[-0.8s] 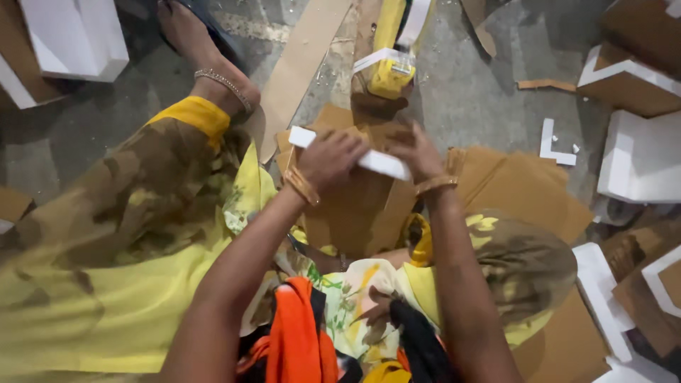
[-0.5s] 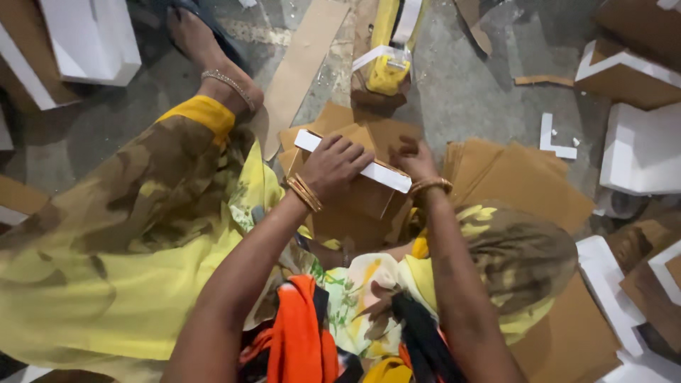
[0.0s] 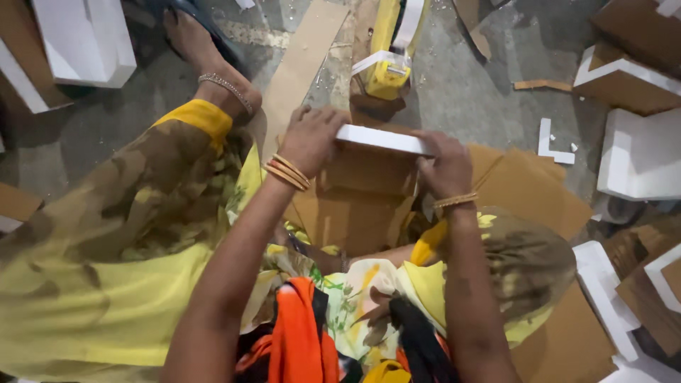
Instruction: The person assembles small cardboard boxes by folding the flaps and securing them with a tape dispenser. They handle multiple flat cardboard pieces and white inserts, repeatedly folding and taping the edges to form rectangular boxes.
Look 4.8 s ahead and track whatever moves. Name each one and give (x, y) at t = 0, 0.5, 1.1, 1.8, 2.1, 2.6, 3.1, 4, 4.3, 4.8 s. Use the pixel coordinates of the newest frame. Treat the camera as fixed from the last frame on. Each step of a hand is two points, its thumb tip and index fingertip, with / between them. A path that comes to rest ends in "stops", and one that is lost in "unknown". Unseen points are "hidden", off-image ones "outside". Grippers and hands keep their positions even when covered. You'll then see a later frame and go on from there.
cardboard corner piece with white foam insert: (377, 157) (384, 158) (411, 152) (411, 153) (405, 155) (405, 167) (396, 194) (397, 197) (394, 193) (462, 95)
left hand: (335, 143)/(349, 125) (340, 143)/(350, 125) (367, 132)/(378, 114) (373, 138)/(376, 117) (361, 144)/(367, 123) (355, 155)/(367, 129) (350, 184)/(354, 162) (351, 185)/(358, 160) (354, 186)/(354, 157) (316, 160)/(304, 135)
right hand: (417, 158)/(412, 134) (419, 72)/(413, 71) (372, 151)/(371, 148) (378, 157)/(379, 155) (399, 106)/(416, 75) (383, 118)/(406, 73) (369, 159)/(367, 130) (385, 135)/(396, 118) (399, 198)/(398, 167) (474, 121)/(476, 101)

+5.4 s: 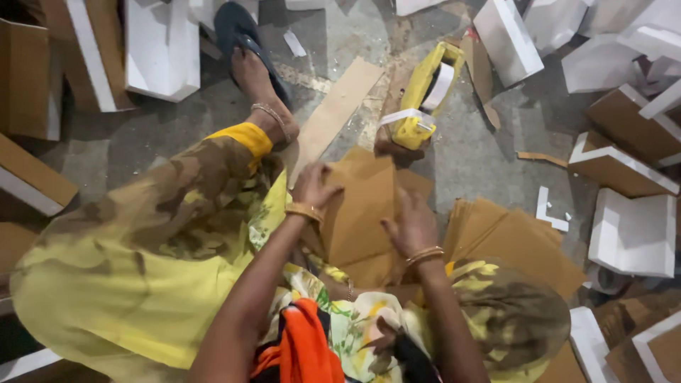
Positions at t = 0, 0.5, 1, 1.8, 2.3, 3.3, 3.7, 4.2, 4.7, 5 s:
stack of brown cardboard sheets: (364, 213) (362, 211) (365, 218) (381, 212) (385, 185) (358, 207) (378, 204) (385, 180) (371, 208) (372, 212)
left hand: (338, 184)/(326, 169) (322, 191)/(313, 181) (336, 221)/(323, 192) (338, 194)/(336, 178) (346, 196)/(323, 172) (327, 204)/(300, 179) (344, 197)/(329, 163) (349, 201)/(328, 179) (346, 221)/(325, 207) (353, 243)/(341, 238)
right hand: (382, 221)/(403, 193) (406, 234)/(431, 210) (407, 212)/(422, 207) (414, 223)/(428, 205) (413, 202)/(415, 194) (384, 209)/(388, 194) (404, 213)/(406, 199) (399, 218)/(413, 200) (394, 216)/(407, 204) (398, 209)/(399, 183)

